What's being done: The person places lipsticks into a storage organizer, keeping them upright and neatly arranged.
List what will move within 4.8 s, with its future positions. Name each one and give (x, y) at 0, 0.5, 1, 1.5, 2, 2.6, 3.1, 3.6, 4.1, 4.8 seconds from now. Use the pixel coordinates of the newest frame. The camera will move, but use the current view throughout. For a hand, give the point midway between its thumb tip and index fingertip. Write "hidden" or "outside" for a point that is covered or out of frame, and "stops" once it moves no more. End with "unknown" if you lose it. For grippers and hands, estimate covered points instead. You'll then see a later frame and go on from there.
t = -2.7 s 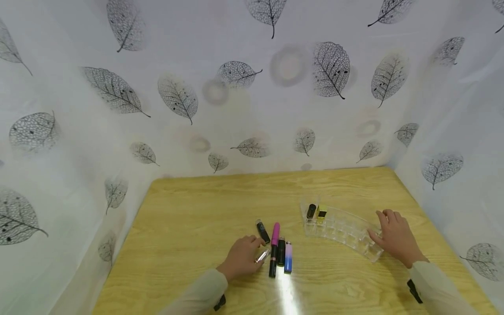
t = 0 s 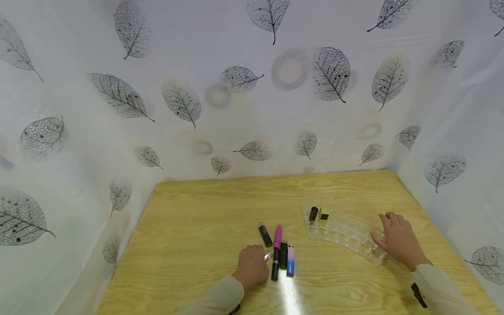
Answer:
silver metallic lipstick: (267, 257) (265, 253) (264, 245) (276, 237) (305, 228) (331, 225) (329, 221) (332, 219) stops
left hand: (260, 264) (260, 259) (263, 250) (279, 240) (308, 226) (336, 224) (334, 219) (337, 216) stops

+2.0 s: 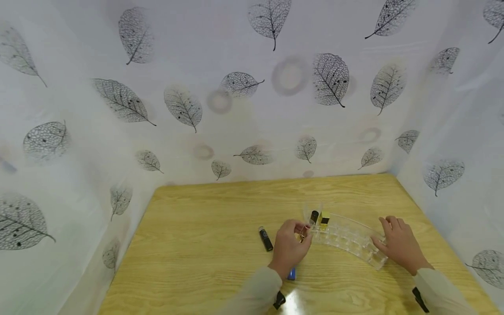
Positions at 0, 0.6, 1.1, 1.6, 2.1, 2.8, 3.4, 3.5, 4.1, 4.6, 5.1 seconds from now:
silver metallic lipstick: (306, 231) (331, 229) (330, 225) (332, 223) stops
left hand: (308, 230) (337, 227) (335, 222) (338, 220) (340, 220) (339, 222) (337, 224) (336, 224) (336, 222) (338, 226) (326, 225)

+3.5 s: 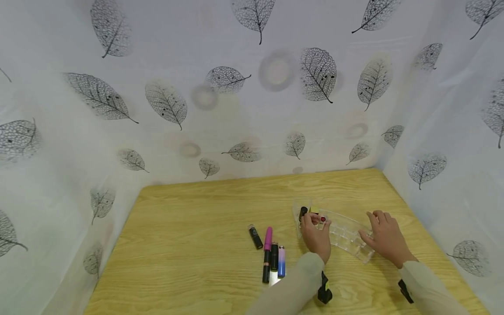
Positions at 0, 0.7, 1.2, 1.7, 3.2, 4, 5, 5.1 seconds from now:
left hand: (325, 220) (325, 218) (327, 222) (314, 222) (259, 237) (255, 227) (250, 232) (250, 232)

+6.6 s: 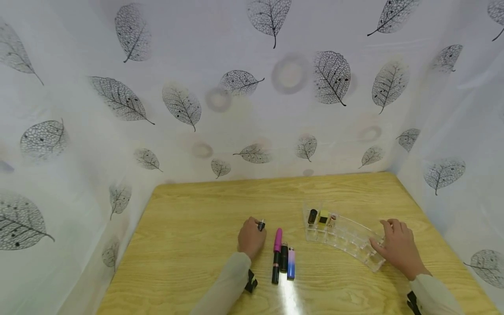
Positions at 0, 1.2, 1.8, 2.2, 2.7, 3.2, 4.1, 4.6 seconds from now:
black lipstick with clear top: (261, 226) (283, 216) (304, 215) (318, 216) (336, 221) (343, 224) stops
left hand: (261, 228) (286, 215) (308, 213) (322, 214) (340, 217) (346, 221) (352, 221) (348, 222)

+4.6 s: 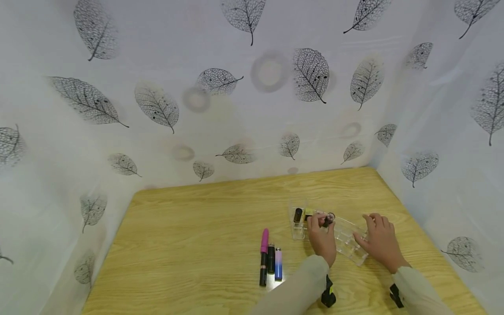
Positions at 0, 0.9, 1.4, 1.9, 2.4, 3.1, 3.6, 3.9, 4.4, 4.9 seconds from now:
left hand: (331, 219) (330, 220) (330, 221) (328, 225) (321, 243) (285, 240) (265, 234) (264, 234) (264, 237) (263, 239)

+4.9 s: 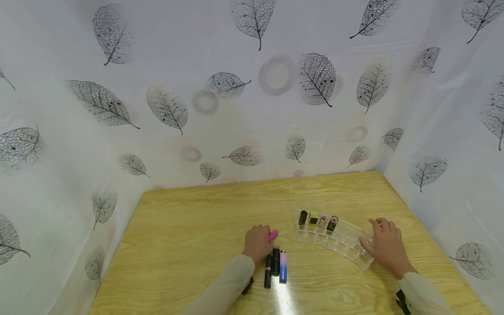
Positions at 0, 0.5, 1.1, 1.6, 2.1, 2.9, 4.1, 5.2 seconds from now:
bright pink lipstick: (272, 236) (271, 233) (286, 221) (306, 219) (319, 221) (335, 225) (343, 228) (343, 229)
left hand: (268, 241) (271, 234) (288, 222) (309, 220) (323, 221) (339, 226) (348, 228) (345, 229)

